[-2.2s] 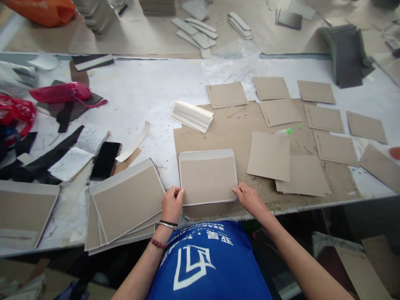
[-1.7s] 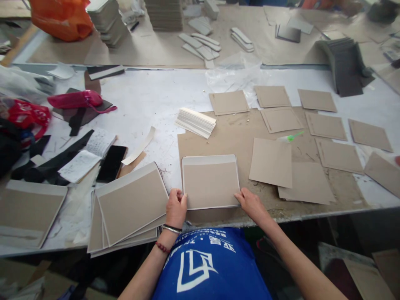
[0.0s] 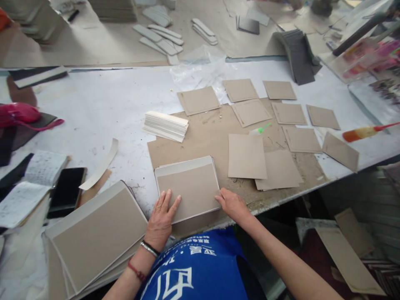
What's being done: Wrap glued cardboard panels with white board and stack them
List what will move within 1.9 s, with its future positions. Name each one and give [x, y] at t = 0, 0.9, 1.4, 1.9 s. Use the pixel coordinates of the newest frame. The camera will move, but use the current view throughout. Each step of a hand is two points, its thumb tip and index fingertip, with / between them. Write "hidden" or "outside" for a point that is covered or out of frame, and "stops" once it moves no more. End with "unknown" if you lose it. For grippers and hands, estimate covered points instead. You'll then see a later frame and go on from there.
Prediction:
left hand: [165, 213]/[181, 198] [168, 211]/[179, 195] [166, 207]/[163, 197] [167, 210]/[166, 201]
right hand: [219, 197]/[222, 199] [185, 195]/[181, 179] [211, 183]/[217, 173] [215, 181]/[216, 171]

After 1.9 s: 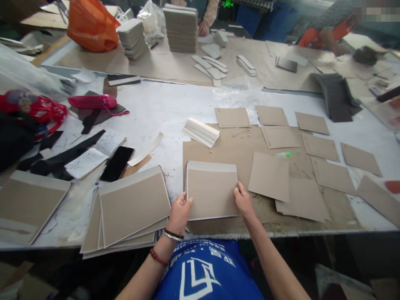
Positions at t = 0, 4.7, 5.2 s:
brown cardboard panel: [233, 118] [241, 154] [222, 167]
right hand: [236, 188]/[236, 181] [268, 172]/[258, 171] [261, 185]/[262, 188]

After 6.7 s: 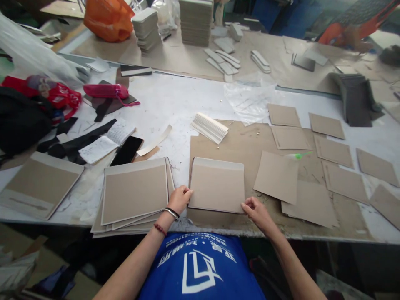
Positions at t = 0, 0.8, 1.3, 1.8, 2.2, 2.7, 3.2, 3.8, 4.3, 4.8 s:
left hand: [193, 190]/[190, 196] [194, 191]/[191, 197] [192, 191]/[191, 196] [192, 191]/[191, 196] [192, 191]/[191, 196] [192, 190]/[191, 196] [193, 190]/[191, 196] [193, 190]/[191, 196] [193, 191]/[195, 185] [199, 197]/[201, 184]

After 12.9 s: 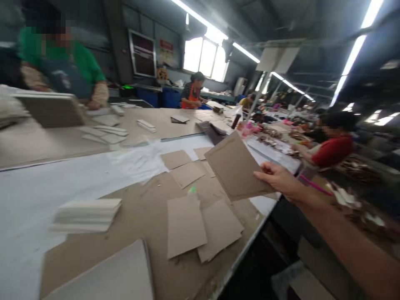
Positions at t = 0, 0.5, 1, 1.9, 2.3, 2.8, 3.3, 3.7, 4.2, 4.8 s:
brown cardboard panel: [236, 168] outside outside outside outside outside outside outside outside outside
right hand: [251, 172]/[255, 175] [121, 292]/[135, 285] outside outside outside outside outside outside outside outside

